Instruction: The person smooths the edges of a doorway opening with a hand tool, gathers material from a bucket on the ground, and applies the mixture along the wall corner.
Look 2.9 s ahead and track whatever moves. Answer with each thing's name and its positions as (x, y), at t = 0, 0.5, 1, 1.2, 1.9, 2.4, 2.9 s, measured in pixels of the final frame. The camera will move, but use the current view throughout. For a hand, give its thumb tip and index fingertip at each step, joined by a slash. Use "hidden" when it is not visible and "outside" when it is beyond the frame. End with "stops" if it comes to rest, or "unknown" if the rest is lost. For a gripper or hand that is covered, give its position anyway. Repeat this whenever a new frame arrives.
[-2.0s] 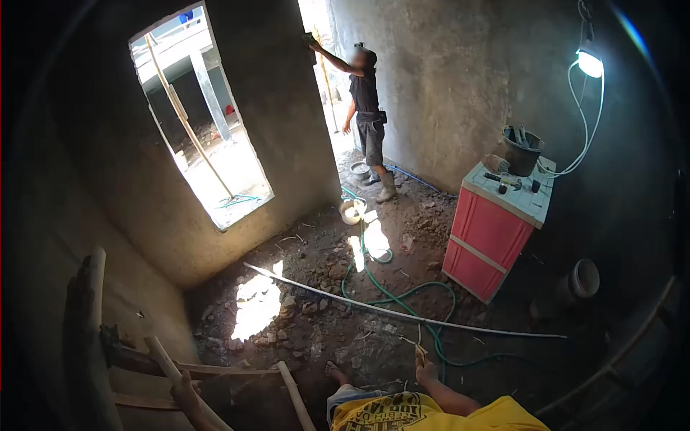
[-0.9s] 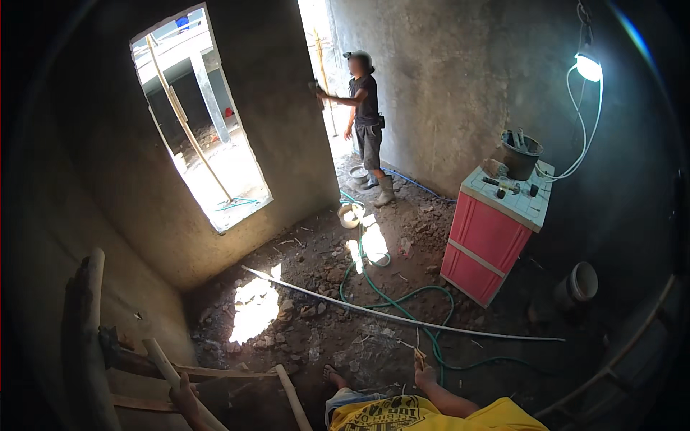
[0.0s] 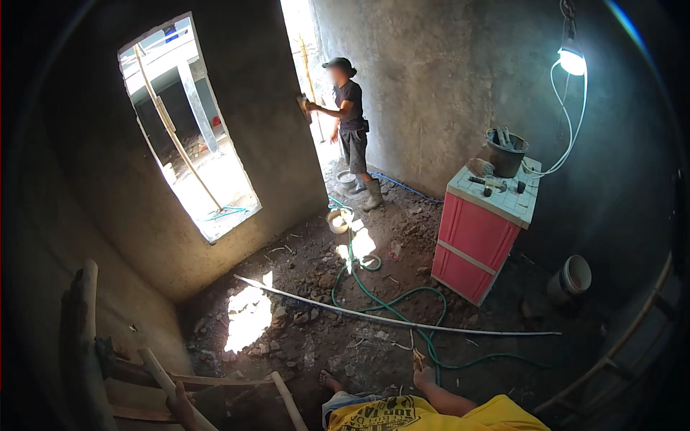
small wooden hand tool: (418, 359) (418, 357) (416, 355) (413, 350) (426, 355) (435, 363) (438, 363)
rectangular plastering float: (304, 108) (294, 62) (291, 143) (268, 129) (297, 161) (300, 149) (310, 109)
left hand: (176, 381)/(185, 396) (178, 384)/(183, 393) (167, 384)/(183, 387) (166, 384)/(183, 385) (160, 385)/(179, 387) stops
right hand: (416, 365)/(417, 369) (414, 364)/(415, 368) (413, 361)/(416, 366) (411, 358)/(415, 362) (423, 360)/(427, 368) (432, 368)/(435, 379) (435, 367)/(437, 378)

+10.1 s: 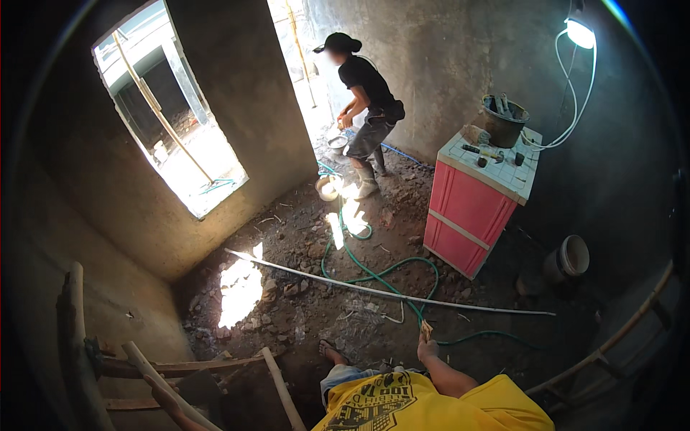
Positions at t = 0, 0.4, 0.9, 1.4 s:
rectangular plastering float: (320, 137) (321, 127) (323, 116) (323, 123)

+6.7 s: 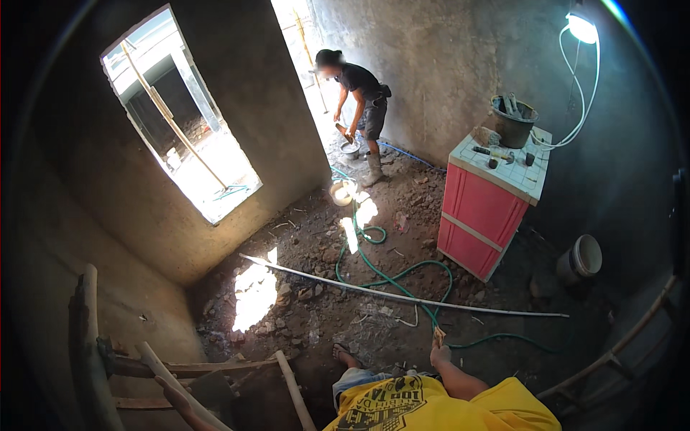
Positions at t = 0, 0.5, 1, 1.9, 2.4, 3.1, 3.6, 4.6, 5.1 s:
rectangular plastering float: hidden hidden hidden (319, 132) (289, 54) (312, 108) (289, 63) (294, 79) (272, 18)

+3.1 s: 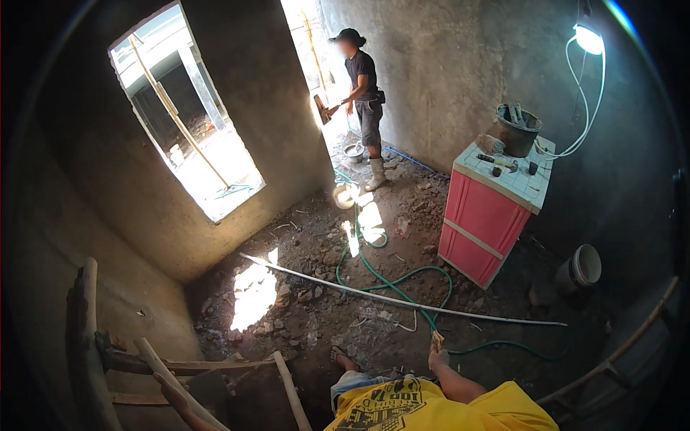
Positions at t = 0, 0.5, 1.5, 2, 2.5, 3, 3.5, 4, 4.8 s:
rectangular plastering float: (321, 109) (301, 63) (304, 79) (284, 17) (305, 42) (348, 104) (352, 129) (357, 131) (330, 162)
right hand: (433, 344)/(438, 353) (433, 346)/(439, 354) (435, 344)/(437, 355) (435, 345)/(437, 356) (435, 346)/(437, 355) (435, 345)/(438, 354) (433, 345)/(437, 355) (434, 344)/(437, 351) (415, 321)/(419, 327)

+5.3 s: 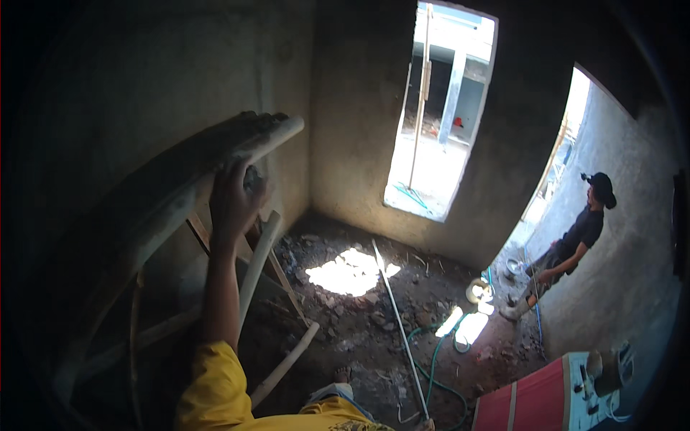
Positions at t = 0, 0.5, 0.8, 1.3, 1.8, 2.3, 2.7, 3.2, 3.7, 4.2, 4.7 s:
left hand: (258, 182)/(243, 161) (249, 173)/(243, 163) (246, 168)/(240, 162) (313, 178)/(315, 161) (298, 204)/(287, 179) (257, 236)/(229, 228) (261, 243)/(236, 238) (265, 244)/(237, 242) (269, 241)/(260, 249) stops
right hand: (426, 419)/(420, 425) outside outside outside outside outside outside outside outside stops

